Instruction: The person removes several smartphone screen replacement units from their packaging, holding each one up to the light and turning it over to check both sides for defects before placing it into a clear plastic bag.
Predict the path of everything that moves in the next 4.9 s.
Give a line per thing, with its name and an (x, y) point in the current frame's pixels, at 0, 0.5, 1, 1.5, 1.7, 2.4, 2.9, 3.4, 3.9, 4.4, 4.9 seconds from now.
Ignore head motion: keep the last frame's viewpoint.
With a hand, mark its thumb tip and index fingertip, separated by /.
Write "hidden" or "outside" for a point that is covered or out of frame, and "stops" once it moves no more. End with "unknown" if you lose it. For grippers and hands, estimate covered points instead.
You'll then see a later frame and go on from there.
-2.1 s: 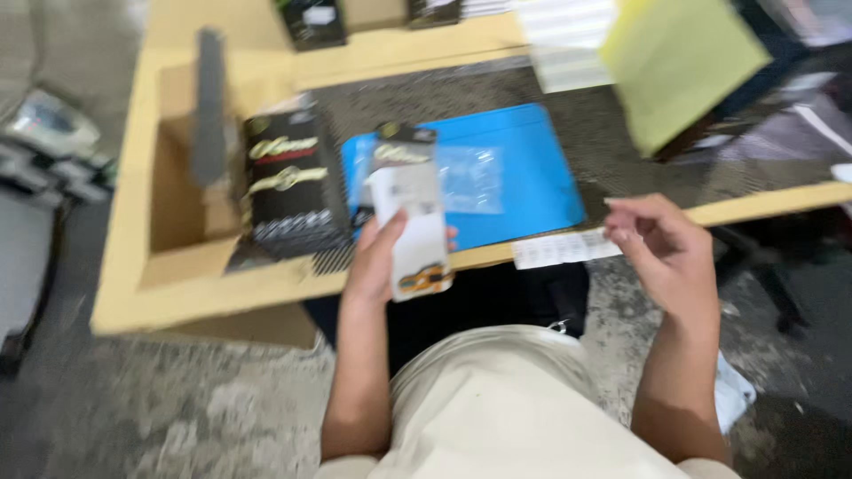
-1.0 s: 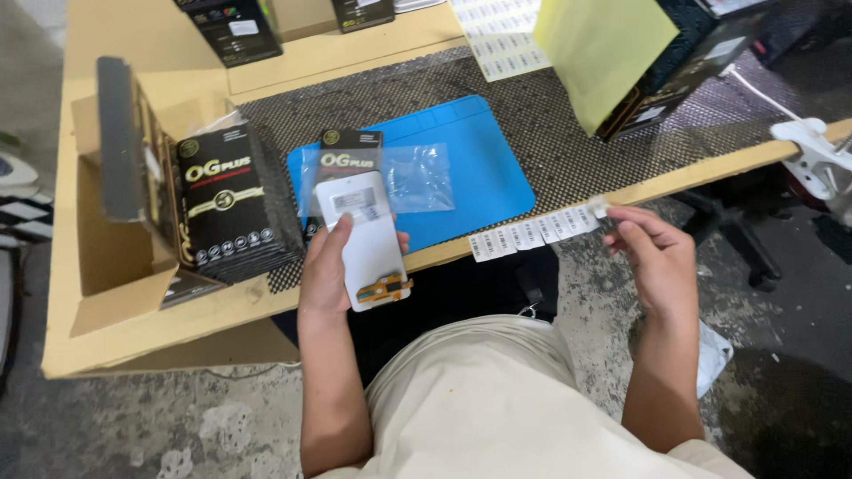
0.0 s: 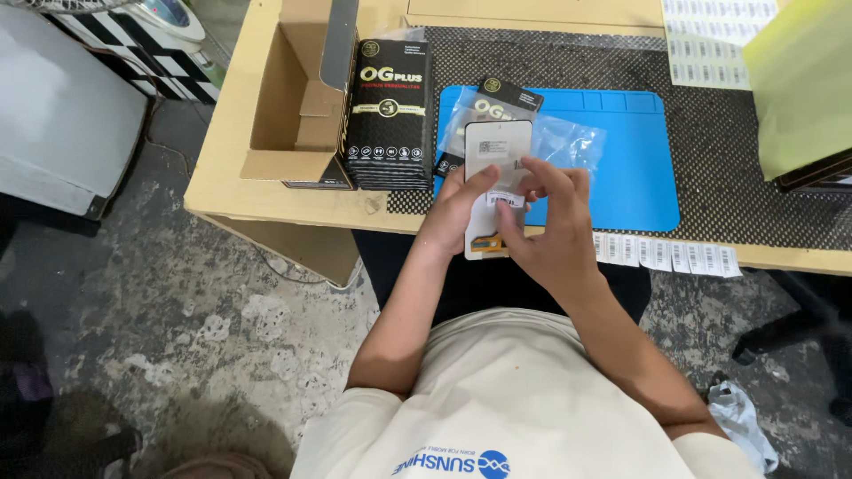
small barcode sticker: (505, 201) (496, 185) (497, 179) (496, 176) (492, 179) (481, 179) (480, 177) stops
left hand: (510, 160)/(518, 162) (499, 148)/(515, 154) (498, 145)/(511, 149) (504, 140)/(509, 146) (486, 143)/(506, 145) (456, 140)/(511, 139) (457, 143)/(506, 139) (461, 142)/(503, 136) (454, 151)/(492, 135) (487, 159)/(507, 150) (484, 165)/(496, 145)
right hand: (502, 201)/(526, 157) (489, 187)/(520, 135) (485, 182)/(510, 129) (481, 180)/(519, 122) (482, 183)/(515, 128) (504, 173)/(504, 142) (514, 180)/(544, 199) (492, 180)/(554, 159) (478, 176)/(540, 109) (536, 172)/(539, 133) (508, 210)/(499, 179)

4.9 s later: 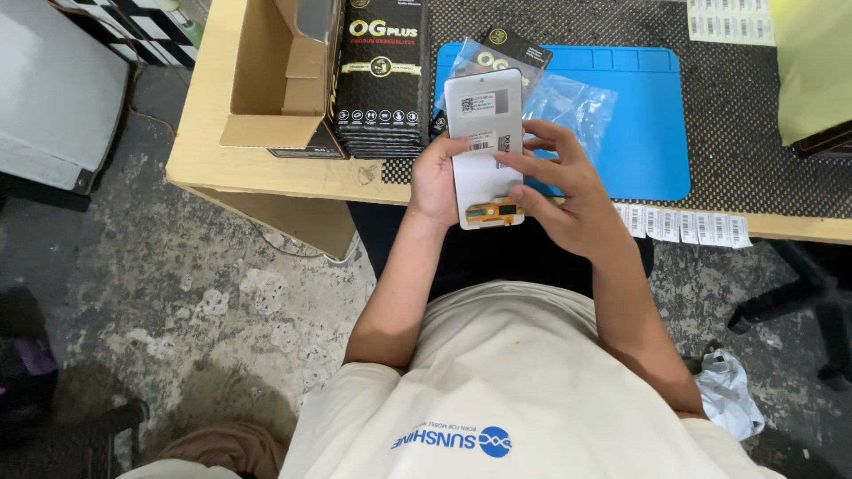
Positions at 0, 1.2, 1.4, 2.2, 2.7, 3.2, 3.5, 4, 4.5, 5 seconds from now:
smartphone replacement screen: (486, 149) (727, 140) (785, 143) (777, 166) (759, 166) (710, 121) (712, 122) (723, 132) (732, 178) (768, 295)
clear plastic bag: (549, 104) (530, 107) (548, 131) (562, 230) (572, 237) (574, 250) (567, 248) (575, 235) (587, 208) (617, 209)
left hand: (485, 137)/(498, 114) (553, 107)/(575, 74) (548, 131)/(559, 85) (576, 202)/(596, 172) (582, 216)/(594, 184) (614, 203)/(607, 167) (610, 192)/(613, 172) (596, 192)/(605, 171) (613, 194)/(615, 174) (630, 227)/(639, 212)
right hand: (510, 186)/(501, 153) (688, 177)/(742, 137) (740, 181)/(804, 141) (747, 211)/(811, 150) (720, 212)/(764, 152) (676, 160)/(716, 103) (691, 149)/(710, 115) (693, 163)/(699, 138) (693, 189)/(683, 165) (791, 301)/(718, 252)

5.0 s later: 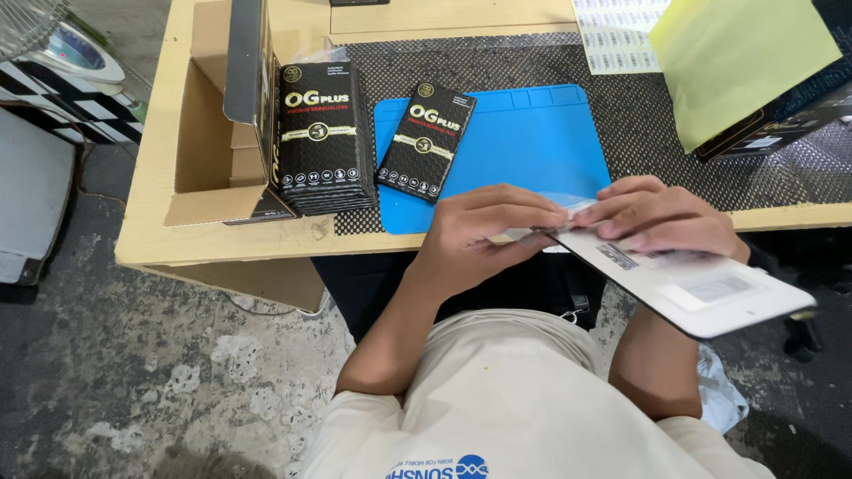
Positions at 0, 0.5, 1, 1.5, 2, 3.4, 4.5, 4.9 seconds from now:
smartphone replacement screen: (679, 279) (668, 212) (574, 178) (526, 253) (525, 255) (533, 214) (546, 208) (545, 213)
clear plastic bag: (532, 224) (530, 220) (510, 244) (529, 239) (525, 249) (542, 206) (554, 203) (555, 207)
left hand: (556, 237)/(559, 223) (555, 222)/(552, 213) (525, 188)/(521, 164) (527, 172)/(529, 155) (536, 201)/(521, 132) (457, 172)/(461, 171) (477, 186)/(470, 157) (477, 188)/(473, 159)
right hand: (697, 282)/(634, 248) (624, 210)/(623, 198) (562, 216)/(564, 183) (557, 206)/(572, 166) (543, 225)/(546, 205) (608, 185)/(599, 162) (601, 180)/(610, 160) (604, 180)/(613, 161)

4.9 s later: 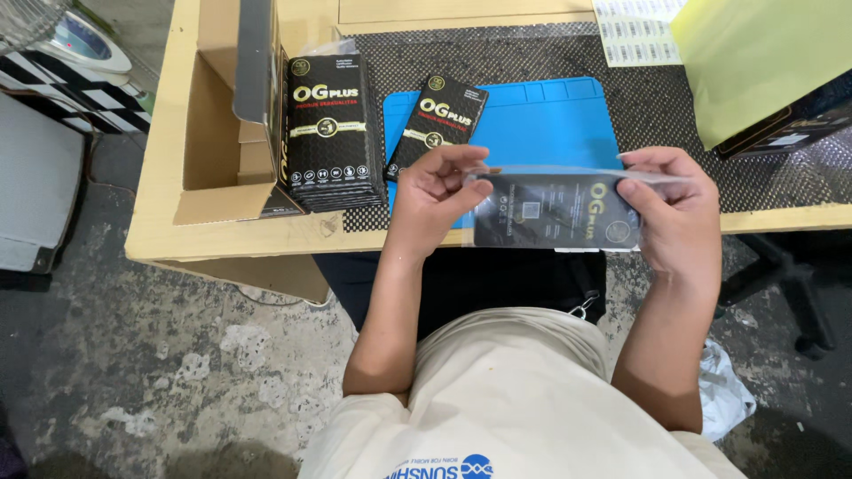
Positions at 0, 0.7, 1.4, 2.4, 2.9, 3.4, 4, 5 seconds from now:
smartphone replacement screen: (556, 213) (552, 217) (556, 224) (550, 244) (558, 243) (578, 223) (556, 229) (535, 230)
clear plastic bag: (567, 206) (562, 206) (562, 210) (558, 231) (566, 231) (593, 213) (564, 232) (533, 226)
left hand: (487, 187)/(483, 157) (477, 170)/(473, 160) (480, 173)/(474, 166) (474, 193)/(469, 183) (486, 194)/(481, 180) (484, 183)/(462, 167) (494, 177)/(476, 154) (478, 159)/(472, 148)
right hand: (619, 179)/(628, 160) (607, 186)/(622, 166) (616, 189)/(632, 171) (605, 204)/(614, 183) (613, 203)/(627, 181) (643, 211)/(687, 196) (606, 256)/(653, 279) (554, 264)/(589, 274)

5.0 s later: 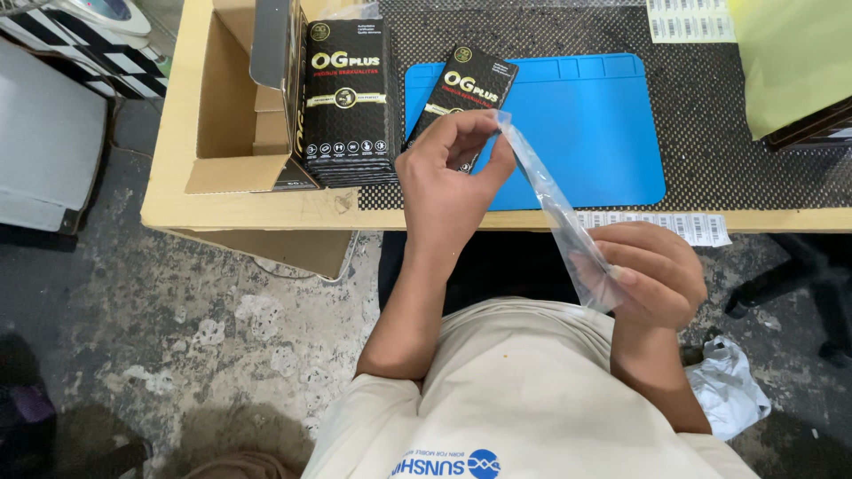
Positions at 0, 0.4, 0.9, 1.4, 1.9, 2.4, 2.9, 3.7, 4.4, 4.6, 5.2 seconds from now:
smartphone replacement screen: (562, 220) (561, 222) (557, 223) (581, 205) (591, 213) (603, 219) (597, 212) (605, 208) (669, 194) (670, 193) (677, 256)
clear plastic bag: (559, 216) (558, 218) (556, 219) (592, 205) (608, 201) (615, 214) (608, 208) (619, 206) (688, 193) (689, 192) (697, 257)
black OG Plus packaging sleeve: (463, 96) (463, 96) (463, 96) (463, 96) (463, 96) (463, 96) (463, 96) (463, 96) (508, 150) (513, 162) (519, 206)
left hand: (504, 140)/(499, 128) (498, 142)/(495, 134) (495, 143)/(493, 140) (502, 140)/(493, 133) (521, 154)/(532, 145) (517, 181)/(519, 187) (518, 169)/(517, 183) (539, 194)/(508, 168) (489, 189)/(504, 123) (527, 203)/(499, 118) (501, 236)/(556, 182)
right hand: (579, 257)/(617, 270) (579, 270)/(598, 269) (575, 264)/(598, 266) (625, 219)/(657, 227) (676, 180)/(688, 169) (695, 178)/(688, 172) (692, 193)/(675, 182) (658, 197)/(664, 186) (734, 194)/(752, 186) (735, 194)/(753, 189) (740, 240)/(746, 231)

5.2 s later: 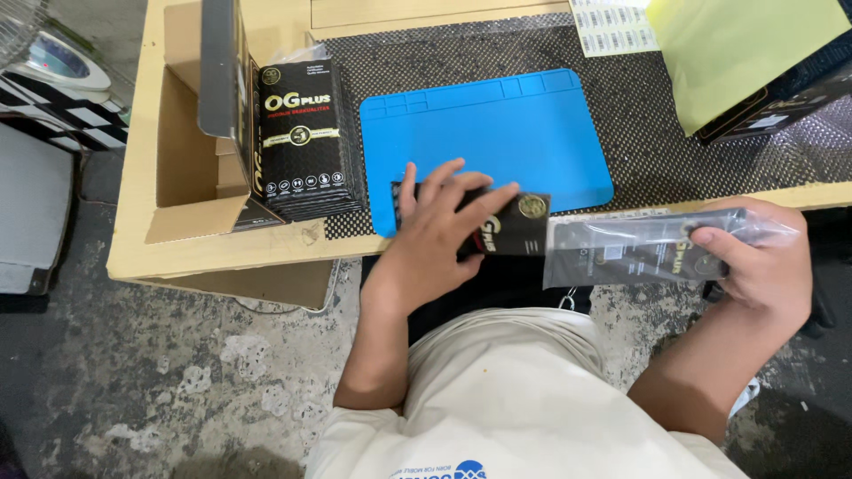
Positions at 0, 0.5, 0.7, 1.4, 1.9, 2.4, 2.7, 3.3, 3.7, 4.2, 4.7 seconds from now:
smartphone replacement screen: (642, 249) (625, 227) (607, 222) hidden hidden hidden hidden hidden hidden hidden hidden
clear plastic bag: (659, 247) (645, 223) (630, 214) (594, 202) (607, 192) (556, 93) (651, 21) (614, 62) stops
black OG Plus packaging sleeve: (477, 220) (504, 233) (509, 229) (504, 221) (518, 228) (530, 191) (621, 123) (646, 123) (628, 128) stops
left hand: (470, 248)/(514, 191) (506, 275)/(543, 200) (514, 264)/(546, 194) (515, 260)/(529, 184) (532, 266)/(544, 186) (508, 202)/(489, 139) (518, 202)/(510, 143) (508, 194)/(511, 172) (518, 204)/(521, 180) (484, 224)/(487, 206) (346, 210)/(310, 169)
right hand: (696, 227)/(701, 218) (650, 210)/(654, 197) (605, 205)/(606, 202) (593, 206)/(588, 192) (588, 206)/(589, 179) (518, 250)/(517, 201) (597, 174)/(620, 132) (646, 155)/(685, 121) (608, 185)/(646, 146) (553, 192)/(576, 144) (391, 211)/(386, 143)

